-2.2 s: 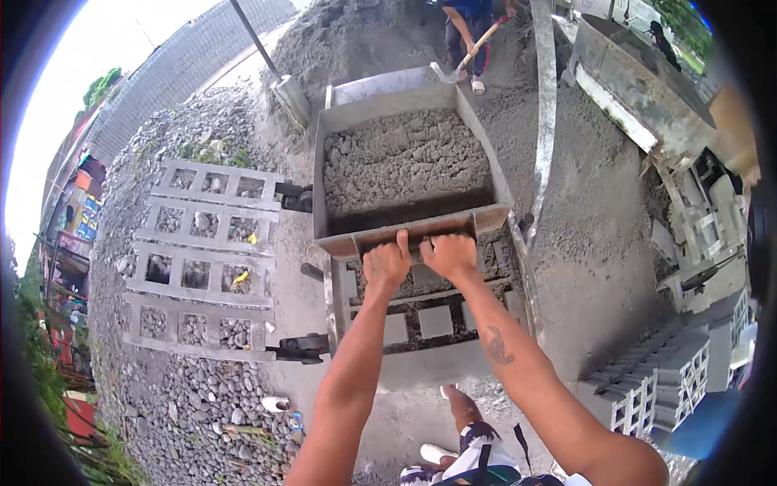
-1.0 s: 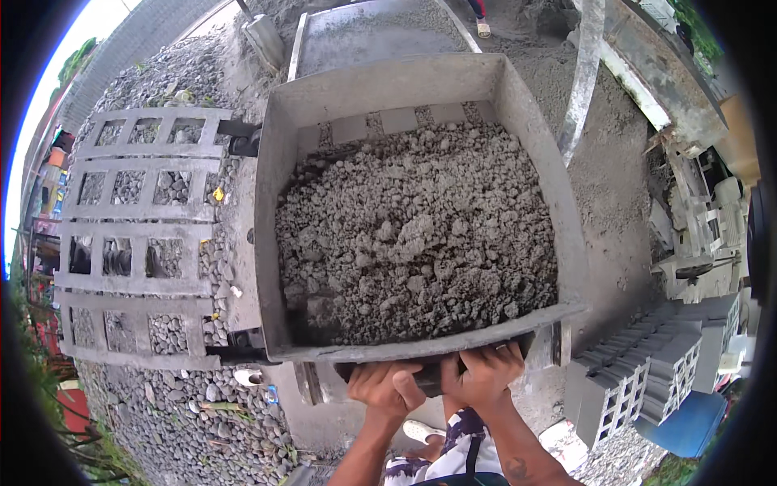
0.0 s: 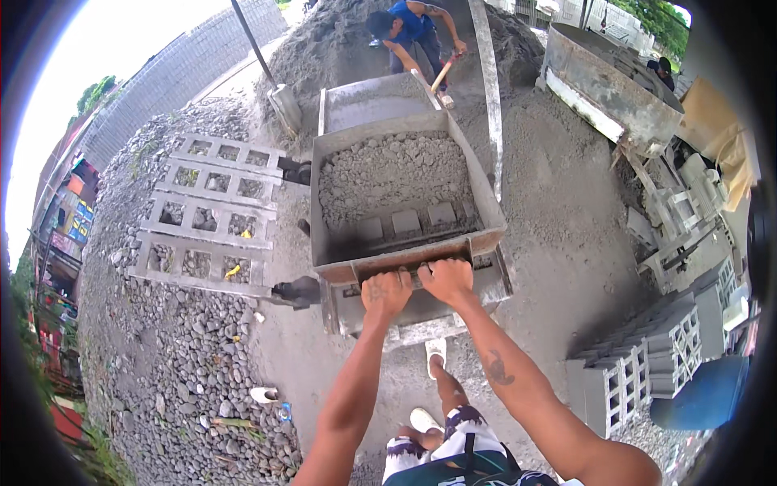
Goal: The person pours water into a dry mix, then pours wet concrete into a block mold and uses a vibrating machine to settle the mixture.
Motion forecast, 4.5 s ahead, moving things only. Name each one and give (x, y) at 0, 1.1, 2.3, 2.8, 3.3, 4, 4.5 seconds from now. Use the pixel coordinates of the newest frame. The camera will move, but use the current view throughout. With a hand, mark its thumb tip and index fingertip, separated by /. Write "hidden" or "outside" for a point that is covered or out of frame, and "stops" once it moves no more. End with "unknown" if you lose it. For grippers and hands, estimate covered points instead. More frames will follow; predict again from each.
metal feeder box: (401, 194) (403, 213) (406, 226) (384, 128) (391, 164) (405, 230) (381, 128)
left hand: (400, 275)/(393, 287) (401, 299)/(396, 309) (411, 319)/(406, 331) (382, 178)/(377, 192) (388, 235)/(380, 250) (407, 315)/(402, 328) (380, 174)/(376, 187)
right hand: (422, 272)/(432, 278) (426, 296)/(432, 300) (436, 315)/(443, 322) (401, 174)/(409, 186) (409, 232)/(419, 242) (432, 310)/(439, 317) (400, 174)/(407, 181)

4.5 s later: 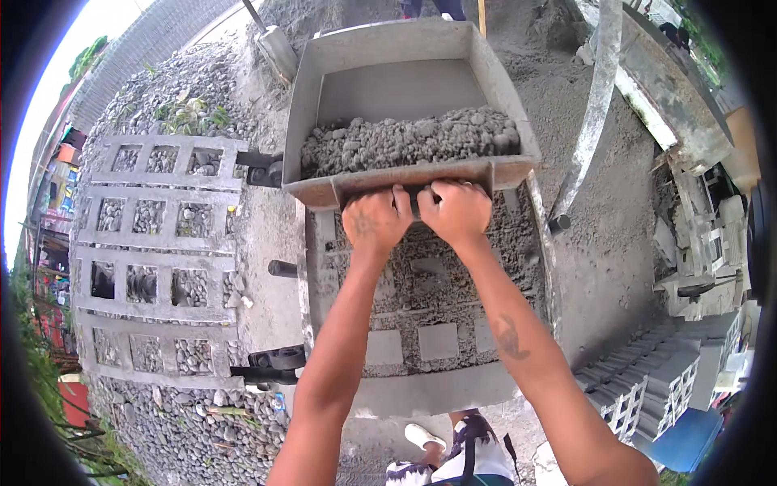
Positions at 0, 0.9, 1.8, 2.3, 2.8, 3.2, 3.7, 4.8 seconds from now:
metal feeder box: (407, 115) (436, 306) (421, 292) (437, 308) (449, 306) (437, 294) (444, 288) (434, 300)
left hand: (400, 195)/(393, 212) (431, 415)/(420, 414) (430, 409)/(422, 414) (425, 399)/(412, 397) (421, 389)/(408, 381) (409, 384)/(394, 384) (404, 394)/(393, 398) (424, 391)/(412, 389)
right hand: (433, 198)/(442, 208) (457, 413)/(467, 405) (447, 376)/(411, 376) (563, 483)/(571, 465) (516, 460)/(514, 452) outside (568, 480)/(568, 477) outside

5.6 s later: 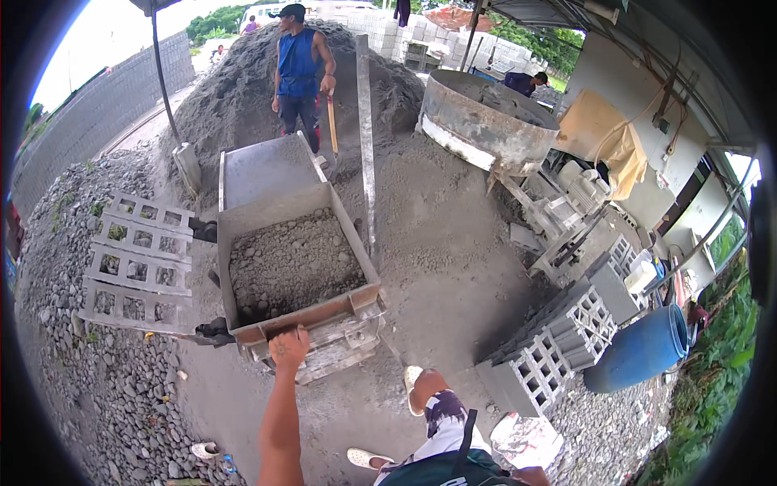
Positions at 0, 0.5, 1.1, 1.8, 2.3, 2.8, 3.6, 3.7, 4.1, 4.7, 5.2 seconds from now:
metal feeder box: (295, 261) (299, 258) (301, 258) (293, 261) (280, 207) (280, 205) (271, 262) (276, 260) stops
gray concrete lump: hidden hidden hidden hidden hidden hidden (305, 265) (305, 265) (305, 265) (305, 265) (323, 261)
left hand: (301, 327)/(296, 338) (299, 325)/(294, 337) (303, 324)/(298, 332) (290, 323)/(276, 323) (269, 239)/(255, 232) (268, 249)/(250, 256) (290, 322)/(274, 326) stops
right hand: (514, 465)/(512, 465) (500, 439)/(497, 439) (497, 433)/(499, 436) (323, 329)/(333, 327) (297, 246)/(301, 247) (298, 257)/(305, 263) (254, 305)/(257, 295) (244, 294)/(241, 272) (258, 310)/(246, 288) (319, 254)/(311, 237) (347, 285)/(349, 276)

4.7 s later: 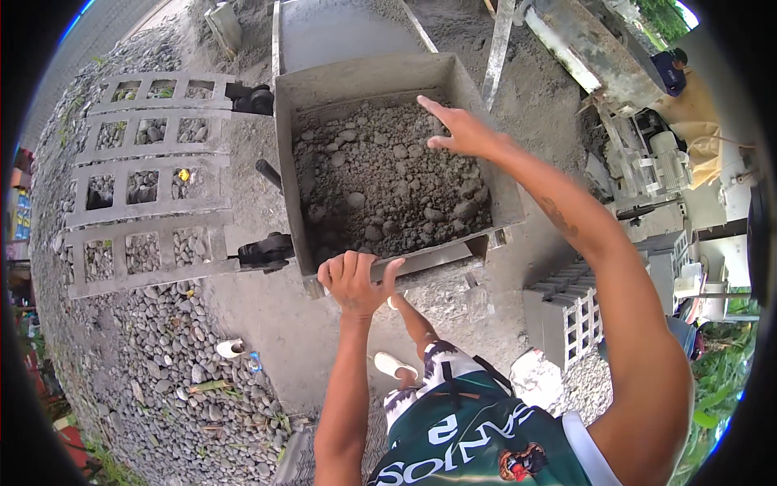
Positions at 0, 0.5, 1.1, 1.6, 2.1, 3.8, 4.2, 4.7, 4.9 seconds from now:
metal feeder box: (391, 168) (390, 164) (407, 161) (373, 54) (371, 50) (375, 91) (405, 166) (399, 149) (401, 146)
gray concrete lump: (465, 210) (483, 193) hidden hidden hidden hidden hidden hidden hidden
left hand: (397, 256)/(374, 263) (397, 255)/(372, 264) (385, 258)/(371, 258) (350, 106)/(338, 104) (353, 105)/(327, 114) (359, 158)/(332, 170) (394, 250)/(369, 264) (392, 242)/(364, 248) (388, 237)/(359, 240)
right hand: (430, 150)/(422, 124) (463, 201)/(464, 187) (431, 277)/(437, 270) (393, 120)/(399, 128) (388, 121)/(399, 131) (399, 169)/(409, 178) (425, 252)/(434, 253) (421, 244)/(430, 242) (422, 238)/(429, 242)

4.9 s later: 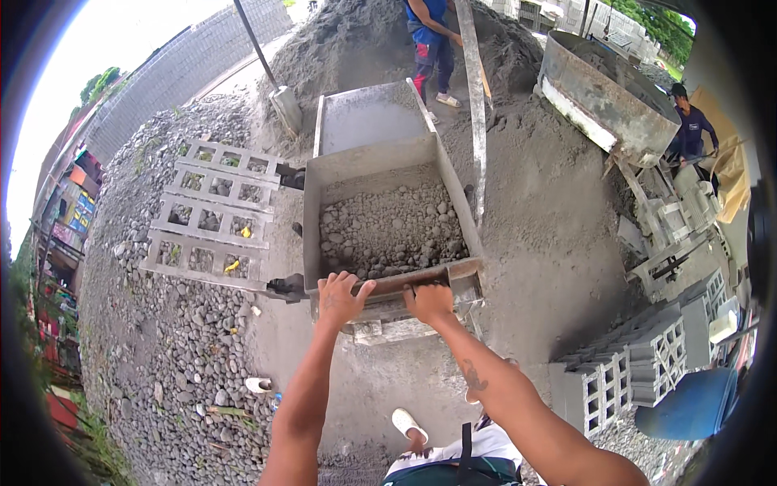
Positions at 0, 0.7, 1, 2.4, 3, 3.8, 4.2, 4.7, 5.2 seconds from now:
metal feeder box: (388, 219) (384, 220) (393, 224) (389, 230) (391, 223) (389, 226) (386, 226) (388, 227) (373, 136)
left hand: (372, 284)/(354, 286) (365, 297)/(348, 288) (371, 295)/(356, 277) (375, 297)/(360, 275) (371, 296)/(357, 277) (371, 295)/(359, 273) (374, 298)/(359, 279) (384, 301)/(365, 301) (364, 171)/(348, 174)
right hand: (405, 291)/(416, 297) (545, 442)/(546, 448) outside outside (521, 478)/(518, 481) outside (465, 392)/(468, 384) (413, 306)/(419, 307) (390, 182)/(395, 189)

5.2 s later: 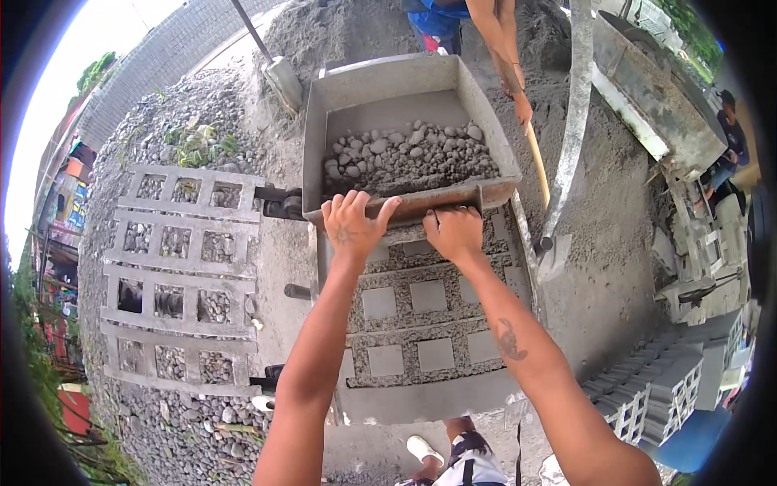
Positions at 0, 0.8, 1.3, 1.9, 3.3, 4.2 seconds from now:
metal feeder box: (407, 140) (436, 331) (422, 257) (420, 182) (408, 138) (437, 329)
left hand: (392, 202)/(367, 206) (419, 419)/(388, 424) (413, 360)/(391, 342) (400, 269)/(366, 274) (392, 201)/(372, 204) (414, 413)/(391, 416)
right hand: (433, 217)/(439, 226) (455, 407)/(463, 404) (451, 361)/(455, 356) (438, 277)/(452, 284) (433, 213)/(441, 222) (451, 407)/(461, 402)

